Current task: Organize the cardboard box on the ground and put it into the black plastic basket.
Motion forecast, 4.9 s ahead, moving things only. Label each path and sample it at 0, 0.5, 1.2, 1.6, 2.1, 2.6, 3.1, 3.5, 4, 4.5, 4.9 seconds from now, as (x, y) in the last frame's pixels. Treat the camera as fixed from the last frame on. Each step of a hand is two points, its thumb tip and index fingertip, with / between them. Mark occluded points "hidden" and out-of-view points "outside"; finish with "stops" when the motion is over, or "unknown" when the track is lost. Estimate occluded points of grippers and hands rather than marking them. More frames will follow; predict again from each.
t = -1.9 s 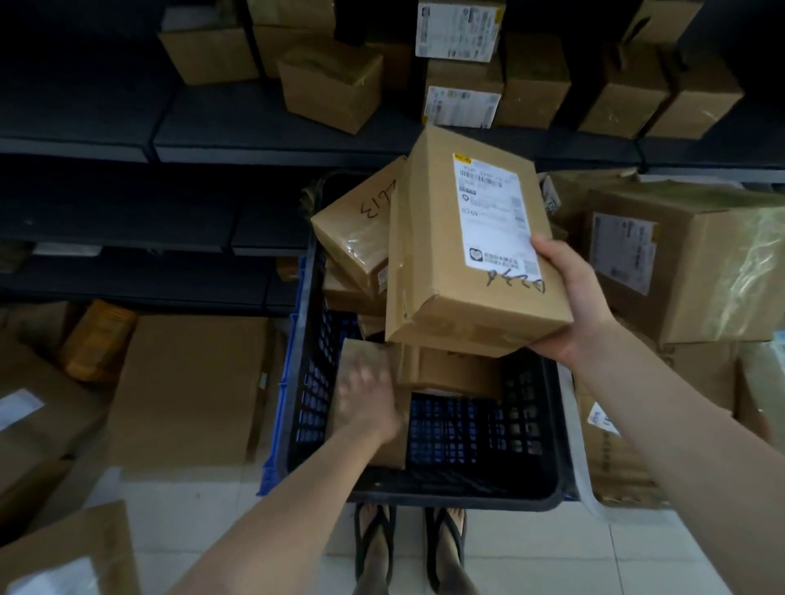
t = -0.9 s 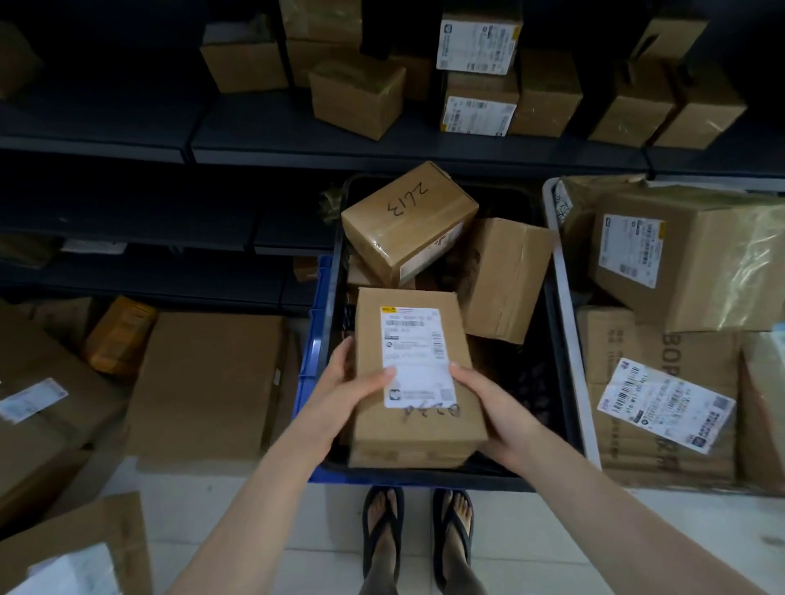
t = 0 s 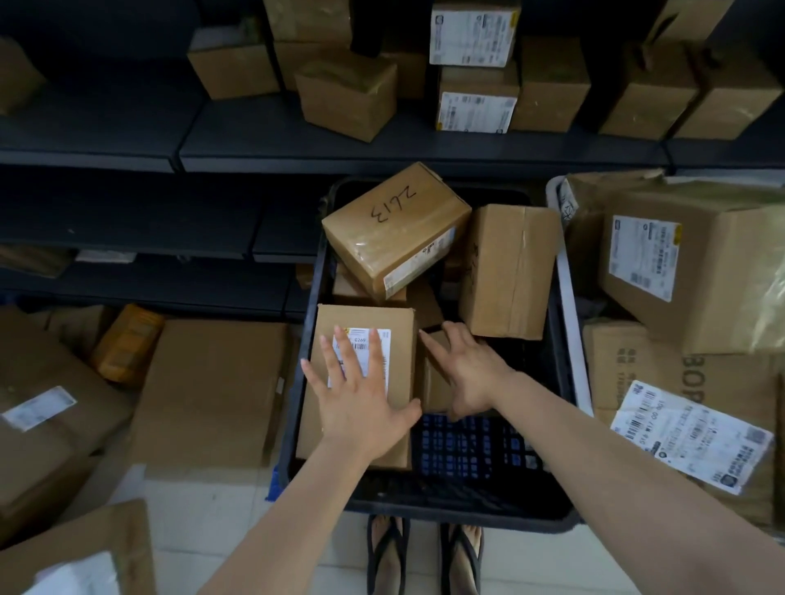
labelled cardboard box marked 0236: (362, 383) (385, 370) (383, 379) (360, 381) (379, 393) (363, 391) (369, 385) stops
cardboard box marked 2614: (439, 371) (476, 381) (516, 400) (521, 408) (533, 397) (515, 436) (501, 430) (484, 395) (494, 381) (478, 429) (484, 435)
cardboard box marked 2618: (510, 271) (510, 271) (510, 271) (510, 271) (510, 271) (510, 271) (510, 271) (479, 304) (516, 255) (547, 300) (581, 286)
left hand: (421, 393)/(368, 323) (392, 364)/(346, 325) (407, 395)/(350, 325) (389, 402)/(341, 310) (437, 408)/(420, 345) (404, 422)/(349, 382) (505, 427)/(441, 370) (483, 399)/(429, 381) (505, 403)/(460, 330) (478, 363)/(473, 379) (460, 389)/(460, 373)
right hand: (449, 419)/(422, 328) (491, 446)/(468, 344) (511, 443)/(508, 344) (515, 432)/(514, 336) (503, 410)/(519, 320) (455, 348)/(510, 338) (460, 323)/(489, 338) (438, 333)/(501, 288) (486, 274)/(545, 201) (537, 283)/(524, 223) (598, 256)/(558, 192)

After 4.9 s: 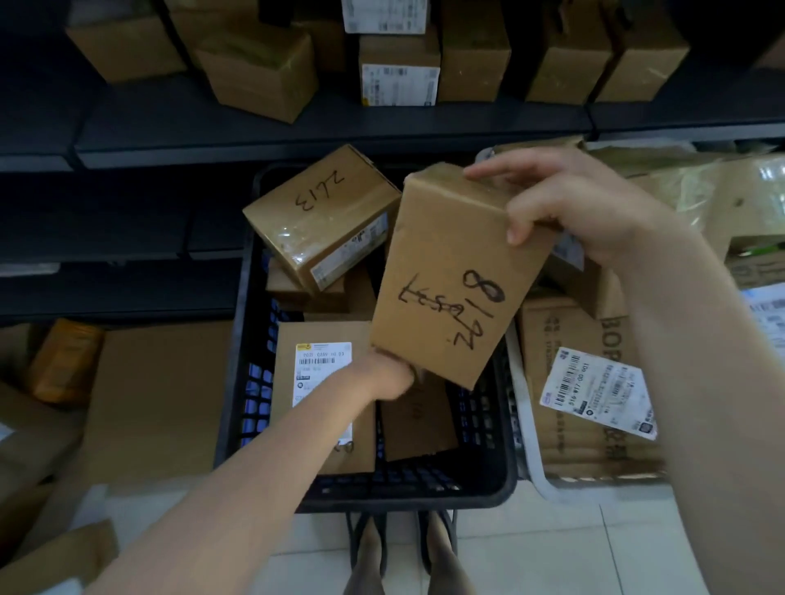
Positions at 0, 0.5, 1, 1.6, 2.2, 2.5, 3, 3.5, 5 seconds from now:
cardboard box marked 2614: (417, 420) (367, 373) (367, 373) (367, 373) (367, 373) hidden hidden hidden hidden
cardboard box marked 2618: (460, 276) (433, 411) (433, 412) (433, 406) stops
cardboard box marked 2613: (321, 217) (321, 217) (321, 217) (321, 217) (329, 207) (209, 125) (192, 185) (204, 197) (417, 230)
cardboard box marked 2616: (300, 285) (300, 285) (300, 285) (300, 285) (300, 285) (305, 240) (316, 243) stops
small plain cardboard box: (352, 301) (352, 301) (352, 301) (352, 301) (352, 301) (326, 304) (317, 313) (324, 306) (324, 306)
left hand: (403, 373)/(405, 356) (323, 414)/(286, 371) (425, 396)/(373, 393) (406, 352)/(398, 331) (338, 251)/(291, 162) (201, 152)/(159, 121) (200, 199)/(140, 181) (211, 205)/(146, 194) (423, 249)/(388, 213)
right hand: (499, 236)/(458, 172) (447, 348)/(404, 341) (389, 332)/(396, 330) (405, 337)/(400, 315) (378, 291)/(380, 263) (330, 263)/(358, 261) (307, 279)/(340, 265) (363, 311)/(351, 299) (435, 218)/(438, 224)

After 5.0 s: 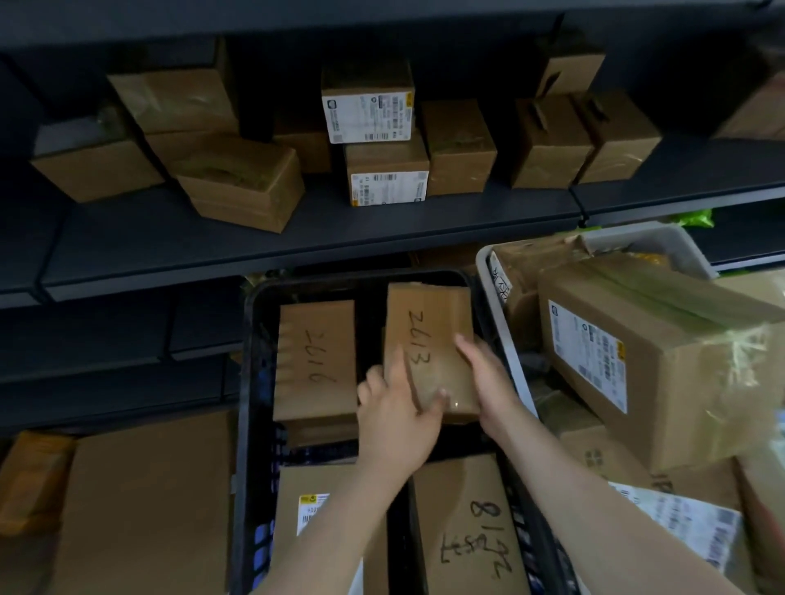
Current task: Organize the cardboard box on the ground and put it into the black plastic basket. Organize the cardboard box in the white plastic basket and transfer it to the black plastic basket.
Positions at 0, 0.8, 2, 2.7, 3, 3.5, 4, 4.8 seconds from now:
large cardboard box with white and yellow label: (656, 358) (656, 358) (656, 358) (656, 358) (656, 358) (656, 358) (671, 347) outside
taped cardboard box with red stripes: (765, 503) (765, 503) (765, 503) (765, 503) (765, 503) (781, 464) (757, 460) outside
left hand: (443, 384)/(397, 339) (411, 336)/(432, 350) (376, 491)/(344, 446) (354, 560)/(351, 490) (544, 581)/(524, 507) outside/(675, 428) outside/(654, 350) unknown
right hand: (448, 339)/(448, 334) (442, 406)/(441, 346) (420, 433)/(421, 416) outside/(458, 537) outside/(587, 573) outside outside outside

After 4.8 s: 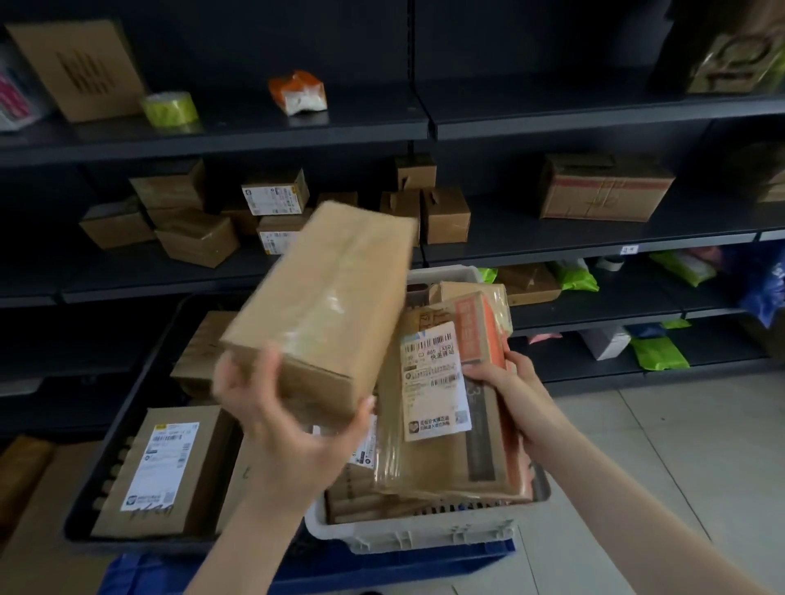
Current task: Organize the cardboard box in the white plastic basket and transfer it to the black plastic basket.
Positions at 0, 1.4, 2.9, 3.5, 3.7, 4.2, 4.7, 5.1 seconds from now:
large cardboard box with white and yellow label: (325, 307) (224, 337) (226, 377) stops
taped cardboard box with red stripes: (451, 399) (226, 460) (214, 506) stops
creased cardboard box printed BOPP: (356, 478) (356, 478) (394, 376) (352, 239) (330, 250) (339, 250) (400, 336) (386, 426)
small cardboard box with shipping label: hidden hidden hidden (387, 409) (383, 417) (383, 434) (395, 462) hidden
left hand: (369, 397)/(278, 332) (135, 326)/(188, 330) (373, 363)/(356, 340) (327, 250)/(295, 226) (297, 249)/(282, 230) (295, 257)/(298, 243) (366, 341)/(341, 316) (364, 428)/(363, 399)
right hand: (458, 369)/(493, 345) (280, 358)/(259, 375) (435, 366)/(416, 385) (414, 398)/(413, 400) (402, 430)/(429, 415) (393, 434)/(395, 447) (441, 345)/(419, 351) (431, 399)/(426, 419)

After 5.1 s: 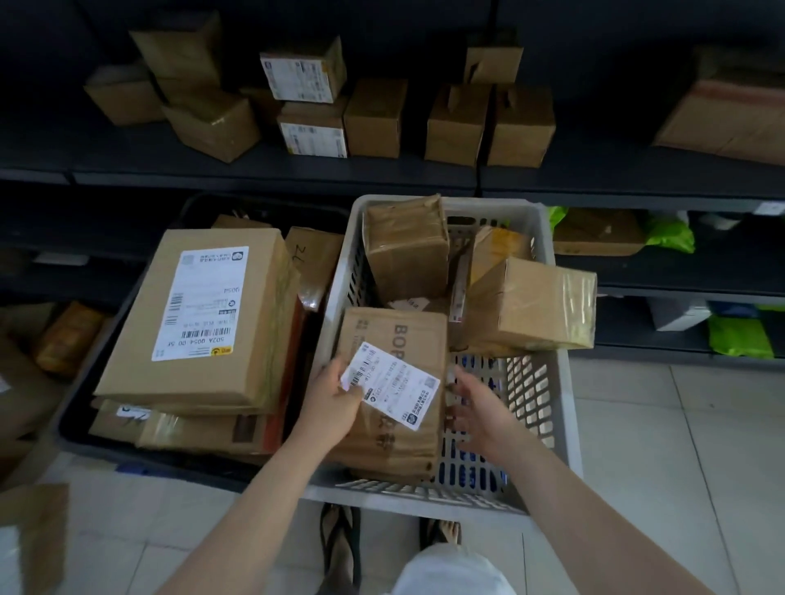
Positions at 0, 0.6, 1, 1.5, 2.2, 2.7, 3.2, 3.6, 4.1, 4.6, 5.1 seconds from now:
large cardboard box with white and yellow label: (199, 317) (199, 317) (199, 317) (199, 317) (199, 317) (212, 320) (222, 313) (255, 179) (732, 91) (646, 203) (593, 236)
taped cardboard box with red stripes: (215, 429) (215, 429) (215, 429) (215, 429) (215, 429) (244, 428) (235, 420) (205, 334) (571, 421) (528, 417) (524, 401)
creased cardboard box printed BOPP: (390, 390) (379, 387) (369, 428) stops
small cardboard box with shiny tape: (534, 304) (534, 304) (534, 304) (543, 305) (388, 369) (377, 356) stops
left hand: (364, 388)/(369, 354) (410, 417)/(375, 369) (420, 433)/(382, 390) (522, 345)/(487, 266) (276, 323)/(222, 253) (172, 405)/(179, 402) (179, 392)/(191, 389) (154, 301)/(162, 309) (552, 423)/(523, 401) (499, 418)/(489, 402) (497, 420)/(479, 381)
right hand: (450, 367)/(440, 384) (435, 390)/(414, 425) (495, 384)/(494, 380) (529, 331)/(574, 253) (396, 307)/(419, 319) (209, 316)/(239, 328) (254, 312)/(248, 327) (335, 171)/(305, 194) outside/(768, 102) (730, 194)/(675, 202) (656, 236)/(620, 238)

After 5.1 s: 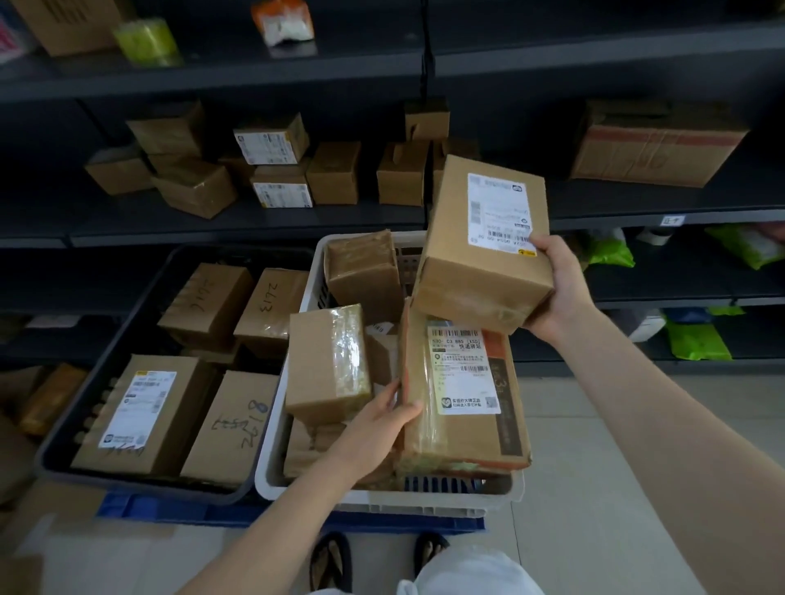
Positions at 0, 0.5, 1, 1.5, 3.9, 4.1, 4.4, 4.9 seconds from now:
large cardboard box with white and yellow label: (485, 243) (472, 240) (434, 270) (467, 265) hidden hidden hidden (174, 282)
taped cardboard box with red stripes: (464, 393) (466, 383) (444, 412) (462, 414) hidden hidden hidden (162, 404)
left hand: (427, 400)/(417, 374) (415, 391)/(427, 373) (400, 400)/(412, 422) (437, 426)/(440, 397) unknown
right hand: (526, 237)/(509, 244) (509, 224)/(487, 235) (465, 248)/(450, 259) (502, 248)/(482, 261) unknown

